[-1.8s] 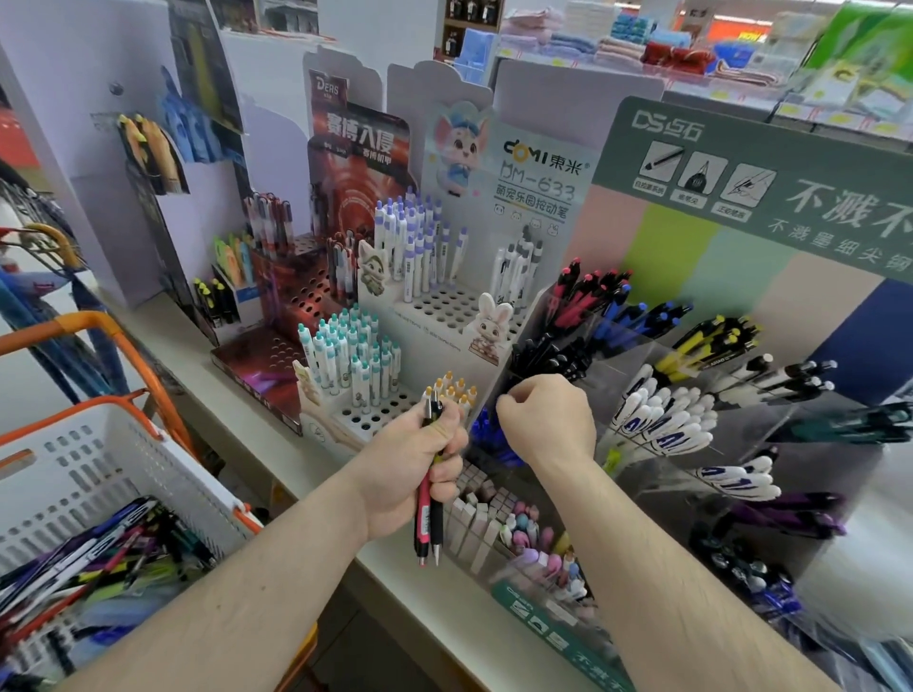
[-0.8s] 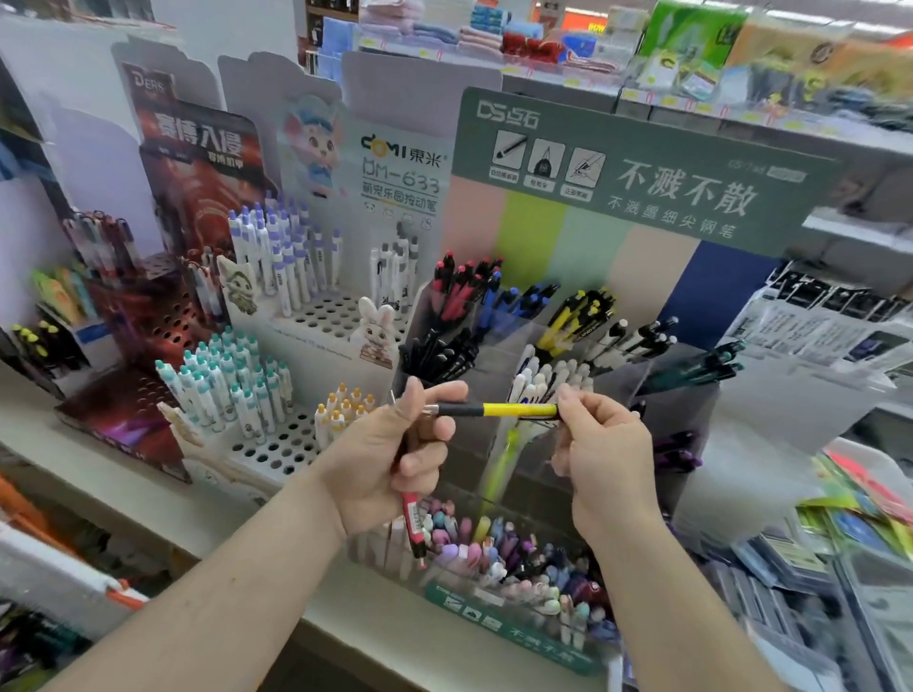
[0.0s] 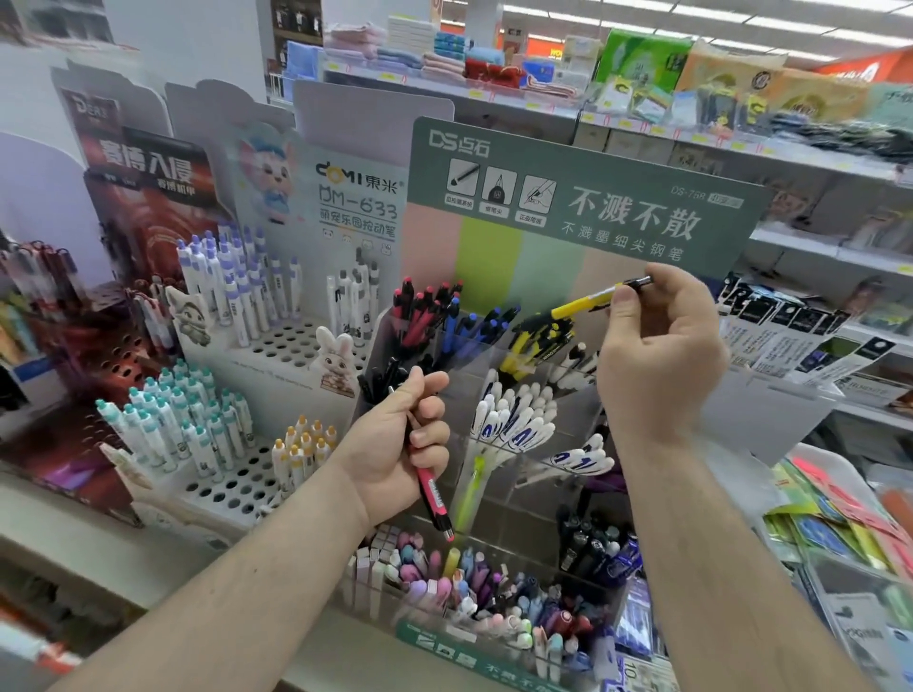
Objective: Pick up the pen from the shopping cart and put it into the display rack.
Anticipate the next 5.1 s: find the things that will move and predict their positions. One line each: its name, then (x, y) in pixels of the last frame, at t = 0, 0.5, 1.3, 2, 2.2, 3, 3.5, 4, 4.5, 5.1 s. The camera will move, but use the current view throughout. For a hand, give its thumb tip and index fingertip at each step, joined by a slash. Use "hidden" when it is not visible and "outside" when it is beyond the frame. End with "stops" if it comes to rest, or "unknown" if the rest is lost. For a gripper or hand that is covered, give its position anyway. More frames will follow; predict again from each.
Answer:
yellow and black pen: (582, 304) (515, 332) hidden hidden hidden hidden hidden hidden hidden hidden
pink and black pen: (427, 478) (412, 471) (413, 463) (445, 345) (473, 266) (404, 307) (386, 317) hidden hidden hidden
left hand: (424, 368)/(448, 380) (416, 363)/(434, 381) (389, 382)/(391, 403) (375, 367)/(408, 347) (352, 346)/(391, 338) (335, 343)/(369, 330) (330, 369)/(365, 359) (68, 495)/(110, 486) outside outside
right hand: (630, 285)/(646, 266) (523, 290)/(530, 296) (455, 406)/(459, 426) (491, 318)/(510, 306) (536, 237)/(550, 214) (425, 268)/(407, 274) (404, 271)/(400, 245) (51, 472)/(50, 471) outside outside

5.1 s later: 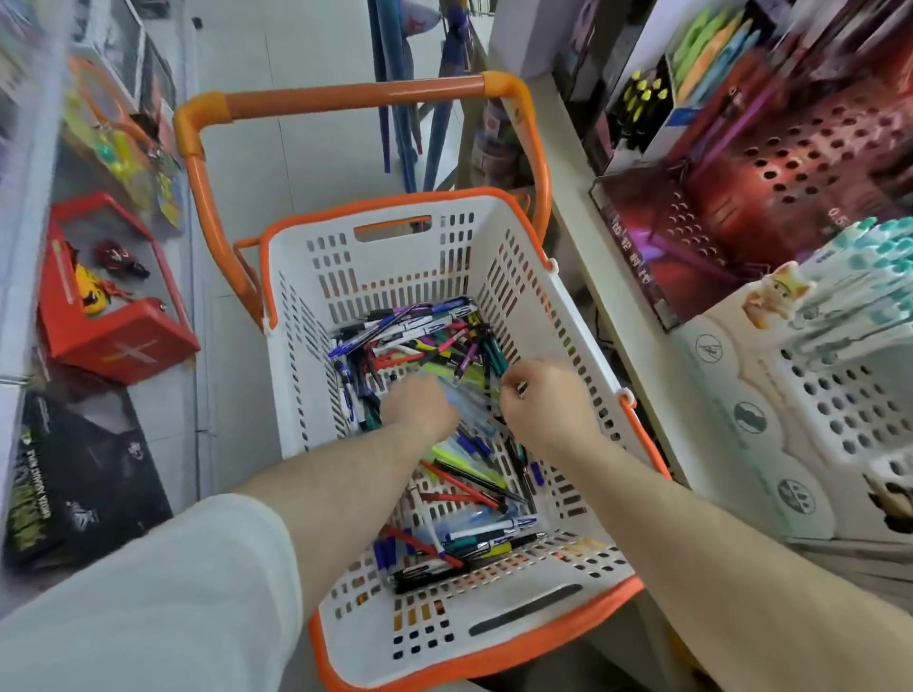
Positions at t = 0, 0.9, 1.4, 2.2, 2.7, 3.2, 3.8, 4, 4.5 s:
bunch of assorted pens: (399, 331) (433, 327) (446, 341) (433, 306) (498, 345) (511, 373) (519, 418) (518, 387) (541, 330)
yellow and black pen: hidden hidden hidden hidden (542, 384) hidden hidden hidden (576, 326)
left hand: (442, 404)/(425, 401) (475, 367)/(432, 316) (437, 364)/(440, 344) (463, 298)/(446, 291) (550, 379)/(547, 361) (542, 416)/(536, 387) (541, 446)/(544, 415) (541, 432)/(543, 399) (602, 345)/(598, 316)
right hand: (513, 387)/(503, 391) (526, 326)/(562, 283) (523, 325)/(561, 282) (534, 341)/(544, 328) (557, 354)/(483, 369) (568, 369)/(531, 394) (488, 334)/(482, 306) (518, 280)/(504, 244) (625, 343)/(544, 329)

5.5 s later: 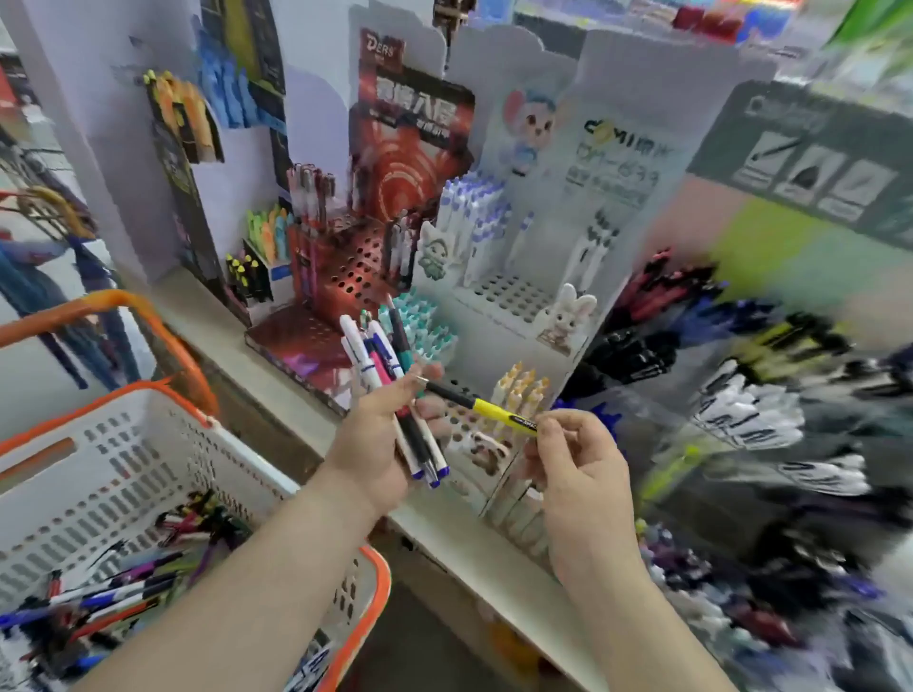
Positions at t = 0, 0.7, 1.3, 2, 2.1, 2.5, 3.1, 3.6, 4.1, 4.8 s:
bunch of assorted pens: (392, 397) (728, 411) (700, 333) (696, 315) (696, 313) (690, 326) (700, 351) (712, 372) (716, 350) (769, 367)
yellow and black pen: (481, 407) (765, 414) (786, 376) (881, 322) (846, 320) (779, 334) (779, 340) hidden hidden hidden
teal and black pen: (405, 357) (737, 387) (720, 308) (721, 294) (721, 292) (715, 305) (734, 331) (764, 349) (877, 358) (887, 400)
left hand: (433, 374)/(432, 375) (794, 400)/(748, 372) (744, 352)/(742, 319) (744, 328)/(735, 305) (745, 327)/(736, 305) (736, 340)/(729, 319) (750, 369)/(750, 352) (755, 386)/(774, 375) (763, 345)/(766, 339) (829, 372)/(825, 352)
right hand: (544, 420)/(533, 429) (821, 440)/(838, 436) (860, 398)/(854, 393) outside (899, 306)/outside (797, 313)/(800, 312) (788, 335)/(783, 321) (755, 345)/(764, 342) (874, 363)/(869, 346) outside

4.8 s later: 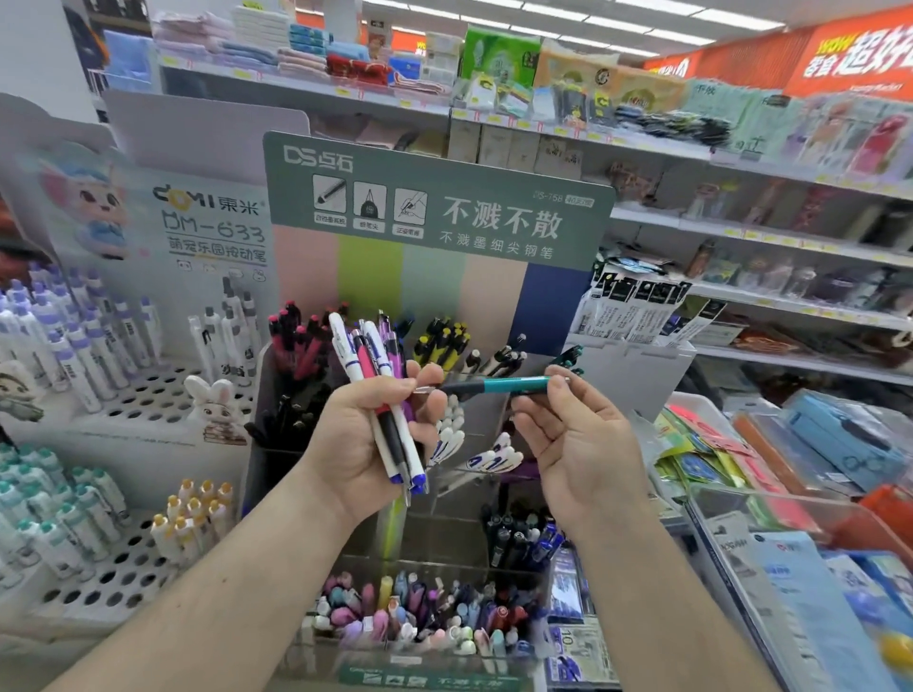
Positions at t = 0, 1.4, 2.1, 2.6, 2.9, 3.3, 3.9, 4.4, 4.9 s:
bunch of assorted pens: (379, 404) (417, 408) (424, 417) (425, 442) (421, 443) (377, 415) (405, 437) (401, 435) (404, 445)
teal and black pen: (494, 385) (537, 378) (539, 379) hidden hidden hidden hidden hidden hidden
purple and black pen: hidden hidden hidden (458, 425) (457, 427) (477, 422) (519, 418) (585, 408) (521, 469)
purple and black pen: hidden hidden hidden (438, 370) (428, 372) (367, 350) (413, 370) (408, 373) (418, 381)
left hand: (423, 390)/(422, 369) (459, 423)/(456, 397) (465, 433)/(469, 409) (470, 450)/(479, 436) (476, 433)/(482, 419) (421, 398)/(429, 397) (448, 434)/(457, 426) (446, 436)/(451, 419) (449, 445)/(456, 433)
right hand: (547, 380)/(539, 367) (550, 338)/(546, 342) (565, 343)/(563, 324) (460, 396)/(462, 413) (453, 394)/(462, 400) (514, 373)/(506, 390) (569, 393)/(563, 403) (637, 381)/(650, 384) (525, 431)/(533, 439)

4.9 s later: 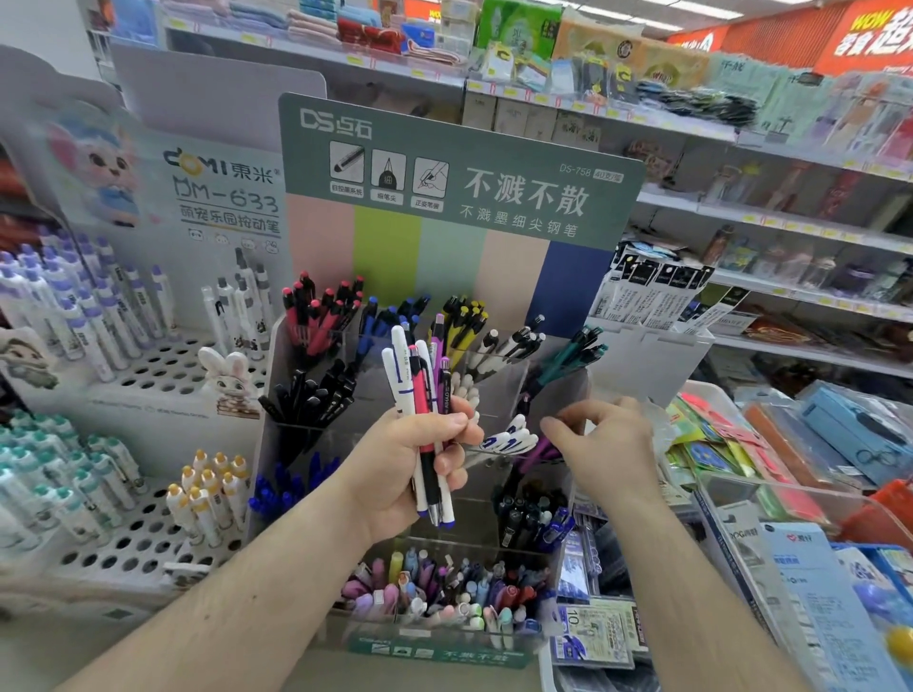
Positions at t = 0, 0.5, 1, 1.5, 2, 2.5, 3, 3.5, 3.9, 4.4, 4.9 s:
bunch of assorted pens: (422, 424) (456, 447) (422, 412) (430, 421) (424, 420) (430, 429) (453, 458) (442, 454) (436, 432) (437, 425) (443, 434)
purple and black pen: hidden (487, 415) (508, 423) (537, 404) (607, 400) (548, 432) hidden hidden hidden hidden hidden
purple and black pen: (438, 360) (438, 357) (437, 354) (437, 352) (431, 352) (438, 357) (478, 386) (546, 408) (536, 404) (609, 403) (549, 431)
left hand: (468, 425)/(475, 414) (502, 467)/(520, 457) (456, 401)/(467, 408) (476, 413)/(480, 413) (485, 417)/(479, 411) (485, 428)/(479, 419) (503, 465)/(514, 454) (488, 446)/(501, 434) (487, 416)/(491, 410) (480, 416)/(490, 402) (487, 428)/(497, 413)
right hand: (541, 414)/(549, 423) (486, 382)/(495, 402) (548, 372)/(539, 376) (585, 387)/(574, 391) (671, 358)/(666, 365) (566, 390)/(566, 393) (551, 395)/(552, 387) (583, 366)/(577, 376) (582, 390)/(578, 386) (674, 374)/(677, 368) (562, 404)/(564, 394)

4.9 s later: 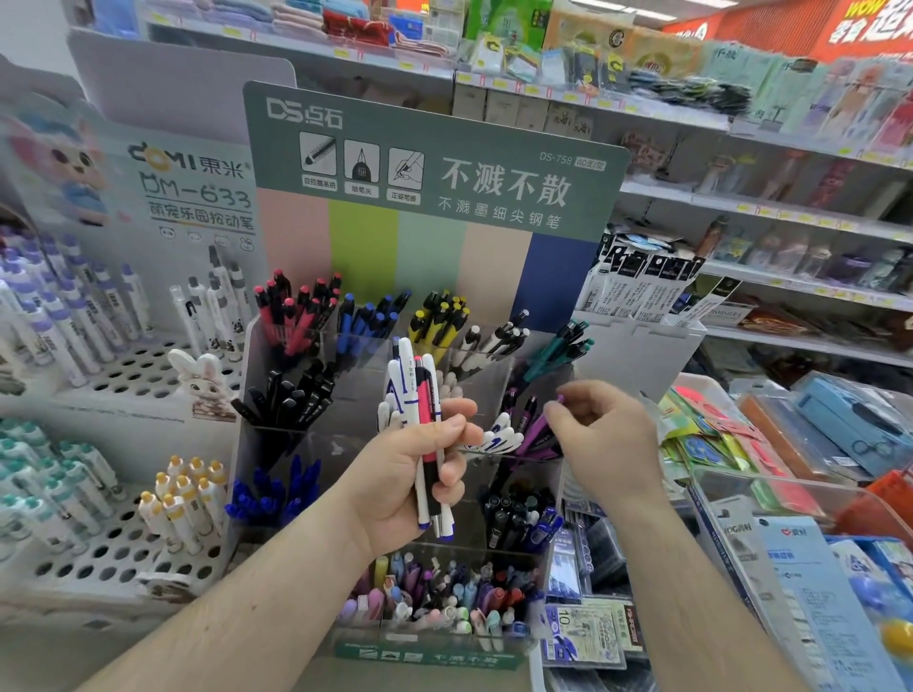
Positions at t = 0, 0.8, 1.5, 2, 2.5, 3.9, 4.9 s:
bunch of assorted pens: (422, 435) (437, 466) (377, 432) (356, 427) (359, 440) (333, 436) (375, 455)
white pen with blue markings: hidden (463, 472) (479, 408) (537, 381) (471, 428) hidden hidden
left hand: (468, 428)/(479, 413) (493, 463)/(504, 454) (424, 414)/(435, 415) (393, 403)/(410, 404) (402, 425)/(410, 419) (369, 410)/(387, 418) (415, 439)/(432, 459)
right hand: (548, 402)/(550, 391) (474, 403)/(474, 421) (546, 374)/(550, 386) (583, 344)/(588, 346) (500, 394)/(489, 407) (602, 334)/(602, 337) (404, 407)/(404, 402)

